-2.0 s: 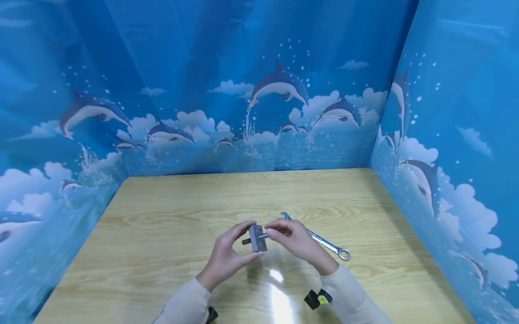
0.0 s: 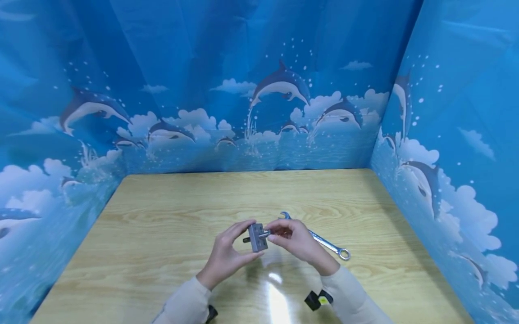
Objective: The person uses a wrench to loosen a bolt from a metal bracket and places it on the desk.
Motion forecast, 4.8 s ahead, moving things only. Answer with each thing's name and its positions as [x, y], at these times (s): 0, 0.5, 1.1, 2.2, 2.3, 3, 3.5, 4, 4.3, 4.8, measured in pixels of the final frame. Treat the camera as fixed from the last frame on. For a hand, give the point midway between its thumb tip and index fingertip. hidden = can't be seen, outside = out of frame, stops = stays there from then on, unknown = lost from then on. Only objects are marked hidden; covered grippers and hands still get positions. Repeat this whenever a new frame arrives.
right hand: [266, 234] [267, 229] [267, 235] [267, 236] [267, 236] [268, 228] [266, 230] [270, 222] [270, 226] [268, 231]

